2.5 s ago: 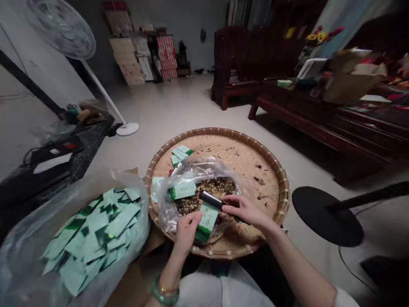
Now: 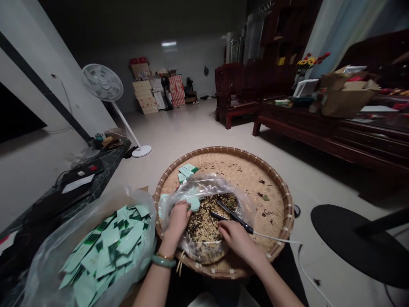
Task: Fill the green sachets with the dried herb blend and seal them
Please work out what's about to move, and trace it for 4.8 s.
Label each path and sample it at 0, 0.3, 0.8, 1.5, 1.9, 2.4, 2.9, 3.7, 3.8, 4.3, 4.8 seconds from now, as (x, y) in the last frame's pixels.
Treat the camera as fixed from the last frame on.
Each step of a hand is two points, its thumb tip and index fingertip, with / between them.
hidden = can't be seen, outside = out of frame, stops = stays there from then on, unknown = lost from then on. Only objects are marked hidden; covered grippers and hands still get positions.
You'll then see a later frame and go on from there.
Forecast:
green sachet: hidden (193, 205) (207, 219) (210, 222) (212, 228) (211, 234) (211, 224) (197, 222) (194, 218) (187, 221) (182, 221)
left hand: (190, 209)/(193, 206) (188, 205)/(191, 205) (203, 220)/(204, 220) (205, 226)/(205, 232) (207, 228)/(208, 234) (205, 225)/(206, 229) (197, 224)/(201, 232) (196, 229)/(197, 213) (193, 225)/(191, 213) (189, 228)/(184, 217) (186, 228)/(182, 218)
right hand: (220, 227)/(216, 228) (220, 220)/(215, 220) (217, 221)/(210, 209) (218, 225)/(214, 225) (218, 230)/(217, 234) (216, 230)/(211, 237) (220, 217)/(212, 221) (212, 206)/(204, 210) (216, 205)/(209, 209) (208, 258)/(206, 263) (205, 246)/(197, 219)

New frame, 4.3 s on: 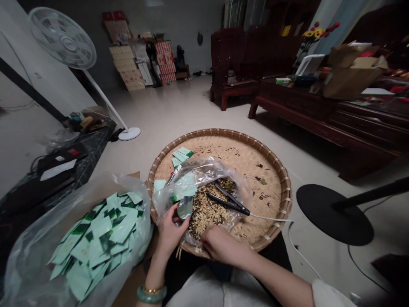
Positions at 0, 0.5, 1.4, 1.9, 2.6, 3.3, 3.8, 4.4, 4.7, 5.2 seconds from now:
green sachet: (185, 209) (179, 210) (181, 211) (183, 211) (194, 208) (198, 209) (187, 213) (178, 213) (181, 212) (192, 210)
left hand: (187, 216)/(181, 205) (184, 217)/(178, 206) (186, 218)/(179, 204) (187, 217)/(180, 204) (195, 216)/(192, 201) (200, 215)/(197, 199) (190, 216)/(186, 201) (184, 212)/(175, 200) (186, 213)/(178, 200) (194, 214)/(191, 199)
right hand: (208, 244)/(206, 249) (204, 232)/(195, 207) (201, 229)/(192, 209) (203, 228)/(196, 213) (211, 205)/(207, 200) (204, 201)/(196, 198) (217, 216)/(207, 209) (193, 232)/(188, 223) (204, 215)/(199, 212) (203, 205)/(196, 199)

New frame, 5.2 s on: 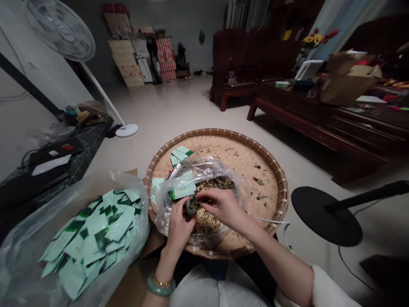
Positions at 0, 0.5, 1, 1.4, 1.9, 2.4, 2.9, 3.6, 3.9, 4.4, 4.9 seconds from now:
green sachet: (190, 208) (189, 210) (194, 210) (198, 214) (198, 213) (194, 215) (200, 216) (206, 210) (206, 208) (195, 222) (195, 223)
left hand: (192, 212)/(190, 197) (192, 213)/(188, 198) (196, 217)/(190, 196) (195, 220)/(194, 200) (197, 221)/(195, 201) (195, 222)/(190, 200) (195, 218)/(197, 199) (202, 219)/(204, 210) (204, 218)/(206, 214) (205, 224)/(202, 215) (205, 227)/(200, 218)
right hand: (203, 203)/(196, 197) (208, 199)/(200, 196) (202, 218)/(201, 217) (207, 217)/(204, 217) (205, 215)/(207, 219) (247, 195)/(244, 194) (203, 209)/(199, 196) (206, 195)/(210, 202) (208, 192)/(209, 199) (201, 237)/(202, 237) (204, 225)/(206, 224)

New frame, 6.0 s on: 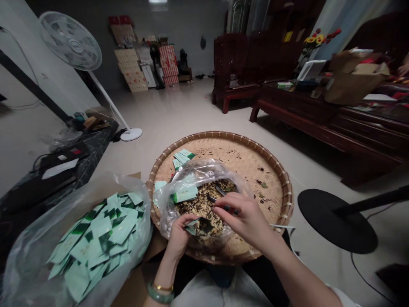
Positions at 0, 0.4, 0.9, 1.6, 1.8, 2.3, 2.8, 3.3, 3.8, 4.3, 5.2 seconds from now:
black heat-sealing iron: (219, 195) (219, 195) (219, 195) (219, 195) (226, 201) (226, 200) (218, 206) (222, 201) (216, 209) (217, 206) (225, 197)
green sachet: (196, 226) (198, 217) (205, 222) (197, 213) (198, 215) (198, 217) (203, 225) (200, 223) (200, 229) (202, 224) (197, 222)
left hand: (202, 227)/(197, 219) (202, 223)/(201, 213) (202, 216)/(205, 211) (203, 210)/(203, 207) (205, 212)/(203, 208) (206, 214)/(202, 210) (211, 220)/(209, 215) (199, 210)/(205, 219) (200, 210)/(204, 220) (201, 210)/(206, 220) (195, 210)/(201, 217)
right hand: (214, 209)/(211, 211) (206, 220)/(202, 209) (207, 208)/(209, 201) (244, 188)/(232, 220) (225, 196)/(225, 196) (225, 205)/(223, 196) (218, 210)/(211, 204) (220, 204)/(215, 202) (217, 212)/(211, 207) (218, 209)/(213, 208) (226, 201)/(225, 196)

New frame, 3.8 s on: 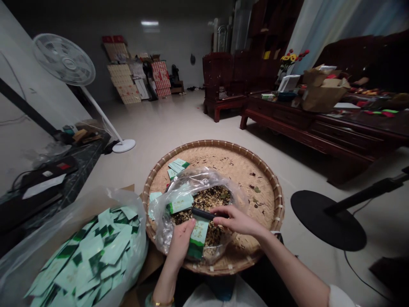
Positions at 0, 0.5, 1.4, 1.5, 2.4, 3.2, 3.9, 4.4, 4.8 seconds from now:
black heat-sealing iron: (212, 217) (213, 213) (220, 204) (220, 206) (226, 209) stops
green sachet: (197, 238) (199, 234) (194, 231) (195, 234) (181, 203) stops
green sachet: hidden hidden hidden hidden hidden (199, 209) (200, 225) (199, 222) (206, 220)
left hand: (196, 219)/(201, 229) (198, 219)/(203, 229) (192, 219)/(197, 227) (194, 220)/(200, 229) (190, 216)/(186, 205) (194, 214)/(198, 211) (195, 220)/(197, 223) (195, 220)/(197, 224) (197, 226)/(200, 227)
right hand: (213, 220)/(208, 216) (213, 217)/(209, 216) (222, 209)/(220, 203) (222, 205)/(219, 200) (204, 217)/(204, 225) (208, 208)/(202, 211) (206, 224)/(200, 215) (208, 223)/(202, 212) (210, 225)/(204, 230)

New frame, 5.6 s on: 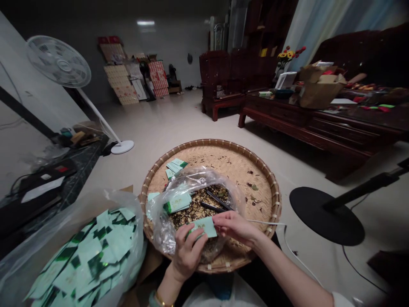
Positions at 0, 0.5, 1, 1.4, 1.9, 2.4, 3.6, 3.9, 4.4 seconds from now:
green sachet: (202, 228) (203, 218) (204, 230) (203, 230) (184, 223) (180, 223) stops
left hand: (200, 239)/(207, 237) (188, 225)/(184, 213) (187, 228)/(188, 219) (198, 238)/(203, 218) (187, 226)/(182, 214) (185, 226)/(180, 217) (184, 226)/(179, 217) stops
right hand: (213, 222)/(213, 229) (211, 219)/(209, 217) (208, 221)/(200, 228) (201, 235)/(196, 238) (213, 234)/(205, 212) (202, 240)/(191, 218) (197, 245)/(190, 218) (195, 236)/(188, 225) (198, 239)/(192, 228)

